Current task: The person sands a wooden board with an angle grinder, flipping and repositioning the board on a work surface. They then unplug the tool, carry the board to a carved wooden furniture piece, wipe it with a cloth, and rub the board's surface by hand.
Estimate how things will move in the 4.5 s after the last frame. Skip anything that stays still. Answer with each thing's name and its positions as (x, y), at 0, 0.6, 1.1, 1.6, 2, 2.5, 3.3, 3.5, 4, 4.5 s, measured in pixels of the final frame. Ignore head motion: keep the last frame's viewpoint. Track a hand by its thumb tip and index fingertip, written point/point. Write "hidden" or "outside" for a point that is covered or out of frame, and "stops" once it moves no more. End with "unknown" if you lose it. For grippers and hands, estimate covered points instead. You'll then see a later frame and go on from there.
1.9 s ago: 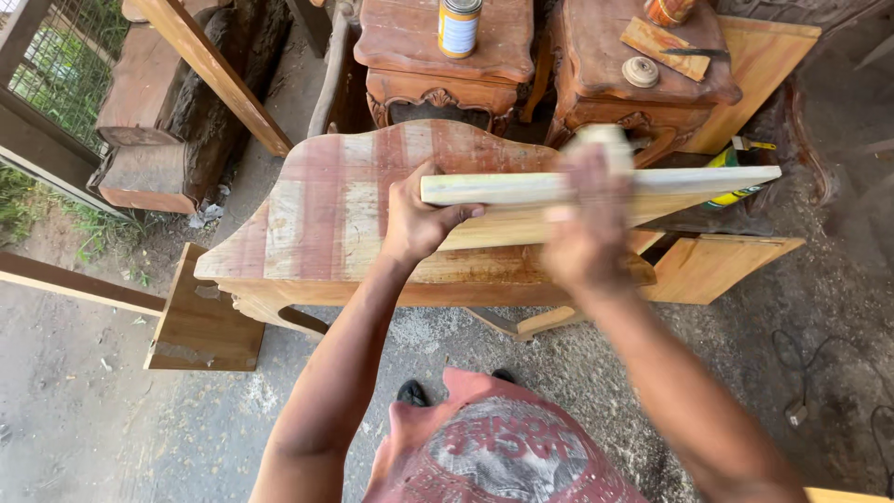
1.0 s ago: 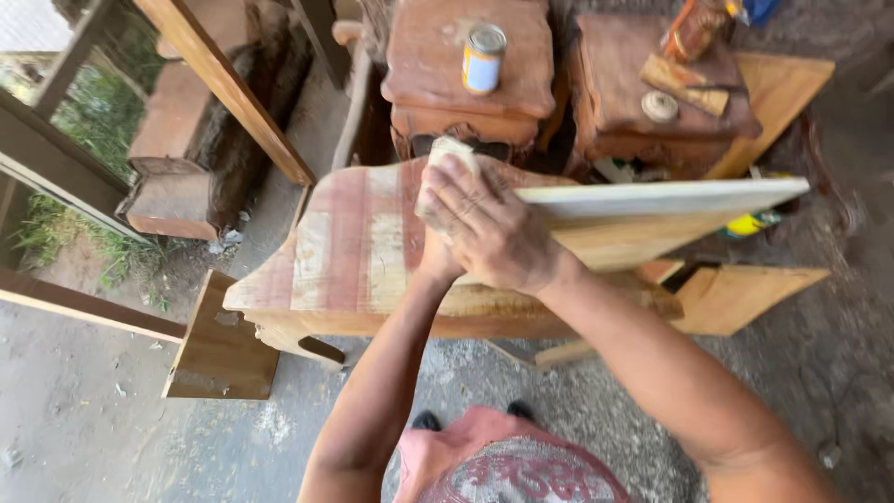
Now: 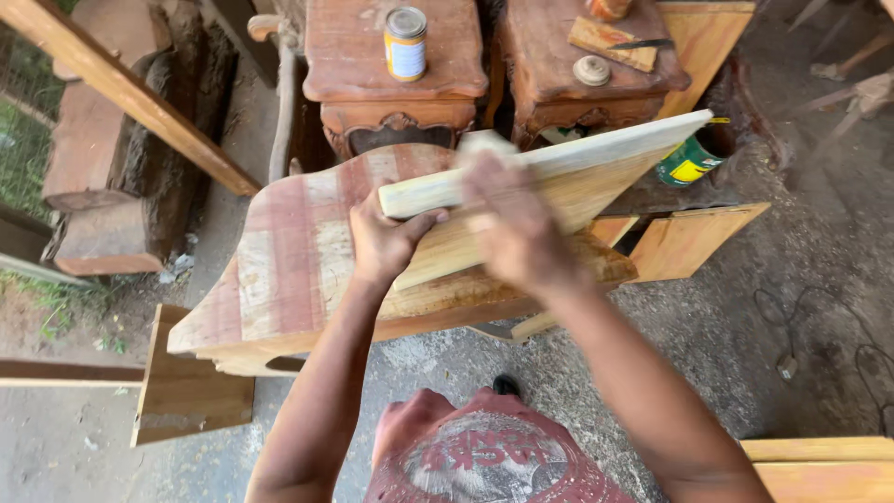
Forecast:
light wooden board with a pale edge strip: (538, 203) (521, 213) (516, 207) (506, 190) (526, 197) (527, 208) (521, 216) (501, 230) (487, 273) (491, 271)
folded piece of sandpaper: (483, 154) (697, 121) (728, 120) (584, 229) (684, 222) (681, 156) (677, 239) (680, 307) (640, 313) (541, 343)
left hand: (440, 208)/(415, 199) (444, 228)/(416, 218) (432, 214)/(414, 195) (401, 191)/(382, 173) (541, 175)/(498, 122) (560, 167)/(505, 161) (544, 138)/(486, 141) (528, 164)/(493, 155) (459, 252)/(447, 208) (447, 272)/(420, 237)
right hand: (489, 223)/(477, 193) (654, 124)/(653, 94) (728, 123)/(725, 113) (588, 216)/(582, 204) (701, 237)/(693, 216) (657, 170)/(646, 164) (667, 250)/(669, 227) (673, 316)/(679, 296) (635, 324)/(636, 299) (519, 353)/(527, 324)

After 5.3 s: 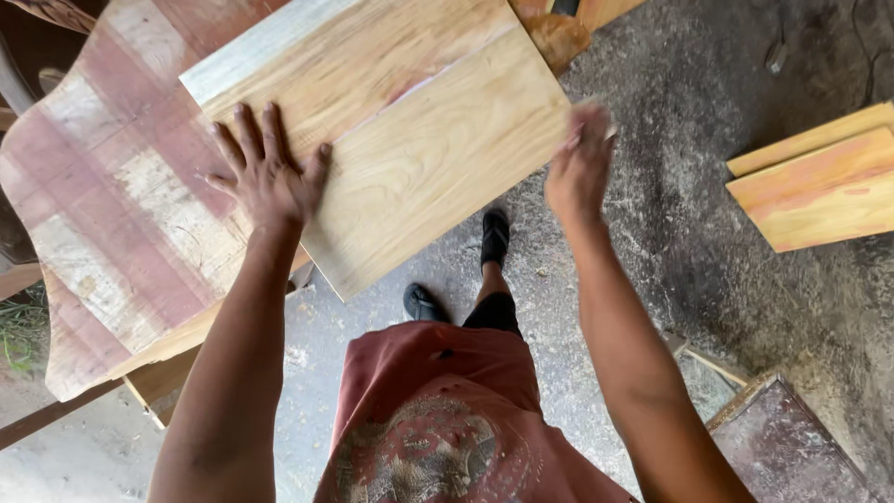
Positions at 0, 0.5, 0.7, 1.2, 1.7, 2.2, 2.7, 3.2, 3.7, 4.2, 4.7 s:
light wooden board with a pale edge strip: (380, 112) (380, 114) (376, 114) (382, 105) (376, 111) (375, 114) (375, 111) (380, 110) (391, 97) (385, 92) (313, 84)
folded piece of sandpaper: (590, 130) (535, 173) (580, 128) (536, 155) (566, 139) (553, 142) (552, 159) (559, 101) (501, 121) (556, 59) (490, 112)
left hand: (330, 140)/(267, 101) (323, 149)/(259, 108) (324, 150)/(260, 108) (323, 148)/(260, 106) (326, 149)/(264, 106) (326, 145)/(263, 102) (324, 139)/(262, 96) (328, 140)/(266, 101) (323, 135)/(267, 97) (356, 246)/(312, 261) (285, 192)/(304, 204)
right hand: (542, 151)/(555, 117) (518, 171)/(556, 144) (539, 144)/(570, 116) (521, 152)/(553, 124) (543, 139)/(575, 114) (526, 146)/(566, 123) (539, 152)/(558, 136) (508, 132)/(529, 93) (485, 152)/(486, 111) (543, 87)/(541, 44) (488, 139)/(480, 100)

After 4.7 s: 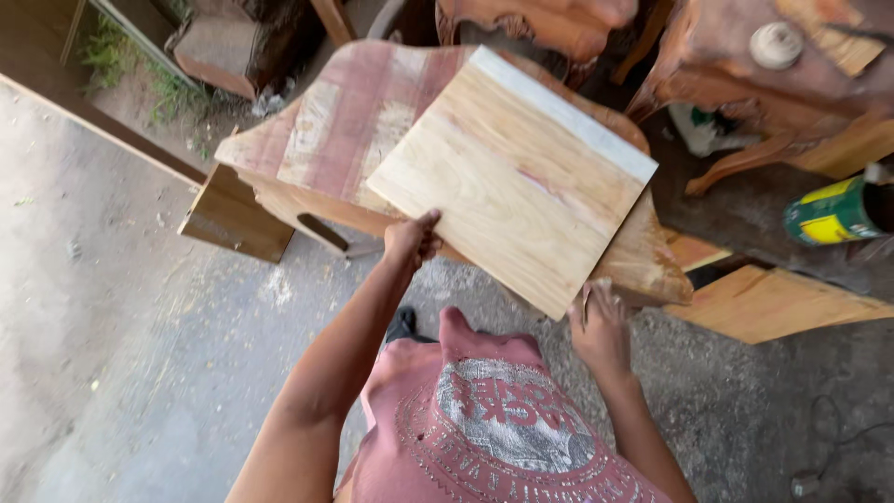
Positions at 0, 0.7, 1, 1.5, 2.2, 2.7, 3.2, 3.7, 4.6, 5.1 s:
light wooden board with a pale edge strip: (514, 179) (499, 157) (558, 110) (650, 138) (675, 135) (641, 139) (529, 130) (531, 142) (548, 136) (542, 146)
folded piece of sandpaper: (592, 296) (644, 270) (762, 138) (529, 54) (475, 52) (843, 84) outside (572, 68) (832, 114) (724, 98)
left hand: (433, 208)/(432, 225) (432, 193)/(430, 179) (481, 117)/(485, 87) (504, 131)/(510, 95) (516, 132)/(515, 115) (505, 163)/(498, 133) (579, 102)/(592, 72) (504, 125)/(493, 98) (514, 132)/(494, 81) (517, 140)/(500, 104)
right hand: (575, 309)/(593, 284) (621, 282)/(641, 247) (717, 182)/(758, 98) (523, 140)/(531, 83) (502, 126)/(482, 81) (791, 128)/(816, 71) (790, 204)/(887, 154) (551, 131)/(582, 78) (748, 131)/(796, 80) (712, 103)/(732, 80)

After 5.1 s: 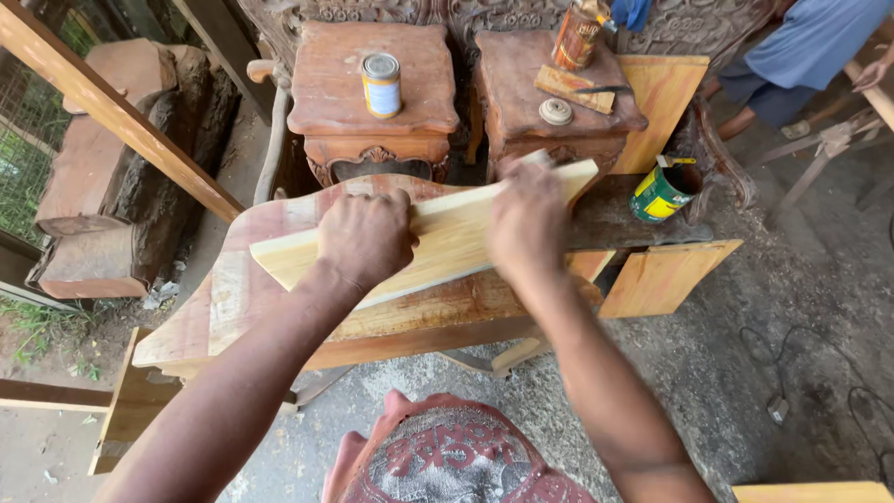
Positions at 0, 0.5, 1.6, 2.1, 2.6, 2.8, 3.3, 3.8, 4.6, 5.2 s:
light wooden board with a pale edge strip: (433, 238) (445, 240) (440, 228) (292, 312) (357, 294) (383, 277) (424, 253) (425, 241) (424, 254) (415, 264)
folded piece of sandpaper: (528, 170) (587, 160) (465, 168) (514, 294) (436, 335) (469, 319) (502, 288) (489, 325) (379, 249) (358, 296)
left hand: (413, 242)/(390, 222) (396, 244)/(375, 218) (354, 256)/(338, 238) (151, 358)/(147, 356) (370, 397)/(390, 397) (378, 402)/(367, 421) (514, 359)/(505, 336) (484, 309)/(480, 295) (377, 250)/(374, 237) (367, 301)/(358, 277)
right hand: (522, 176)/(527, 158) (556, 178)/(561, 192) (463, 199)/(450, 164) (509, 298)/(504, 284) (429, 350)/(418, 335) (465, 331)/(455, 314) (496, 304)/(487, 287) (486, 295)/(482, 290) (441, 238)/(448, 229) (451, 254)/(439, 233)

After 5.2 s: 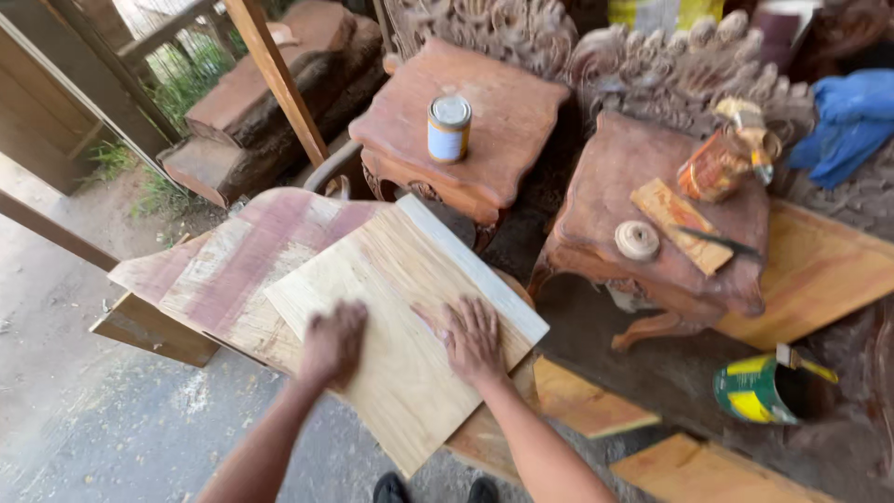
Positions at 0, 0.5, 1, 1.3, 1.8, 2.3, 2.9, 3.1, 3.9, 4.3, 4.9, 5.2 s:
folded piece of sandpaper: (344, 319) (312, 278) (323, 302) (318, 311) (296, 292) (286, 300) (369, 382) (289, 287) (338, 364) (312, 336) (305, 292) (442, 420)
left hand: (349, 328)/(357, 300) (341, 303)/(337, 280) (340, 316)/(333, 286) (329, 328)/(336, 307) (319, 301)/(318, 281) (306, 304)/(292, 278) (374, 398)/(380, 366) (311, 314)/(305, 285) (355, 373)/(339, 345) (333, 347)/(311, 327) (325, 300)/(313, 278) (440, 440)/(453, 399)

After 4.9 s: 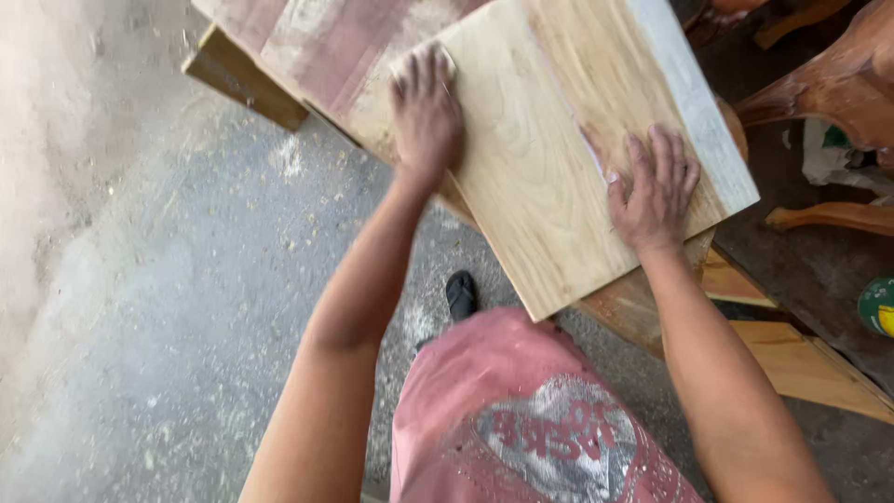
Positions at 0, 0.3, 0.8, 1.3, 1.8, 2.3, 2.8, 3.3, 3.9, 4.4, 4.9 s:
light wooden board with a pale edge strip: (576, 134) (572, 126) (575, 123) (597, 131) (585, 138) (601, 159) (604, 161) (607, 165) (612, 161) (608, 153) (604, 190)
folded piece of sandpaper: (426, 67) (575, 267) (558, 236) (528, 262) (614, 261) (518, 106) (522, 106) (574, 127) (519, 44) (510, 44) (599, 233)
left hand: (451, 84)/(438, 46) (567, 286)/(595, 248) (554, 269)/(572, 239) (520, 246)/(514, 252) (471, 78)/(452, 35) (444, 104)/(446, 91) (439, 104)/(437, 94) (441, 99)/(438, 91) (452, 92)/(443, 91) (454, 95)/(447, 89) (447, 134)/(430, 124)
right hand: (614, 178)/(632, 136) (613, 176)/(628, 135) (616, 165)/(630, 133) (568, 293)/(552, 245) (604, 262)/(630, 244) (468, 128)/(492, 95) (484, 139)/(497, 110) (518, 145)/(534, 112) (481, 89)/(494, 55) (470, 82)/(487, 43) (548, 234)/(558, 211)

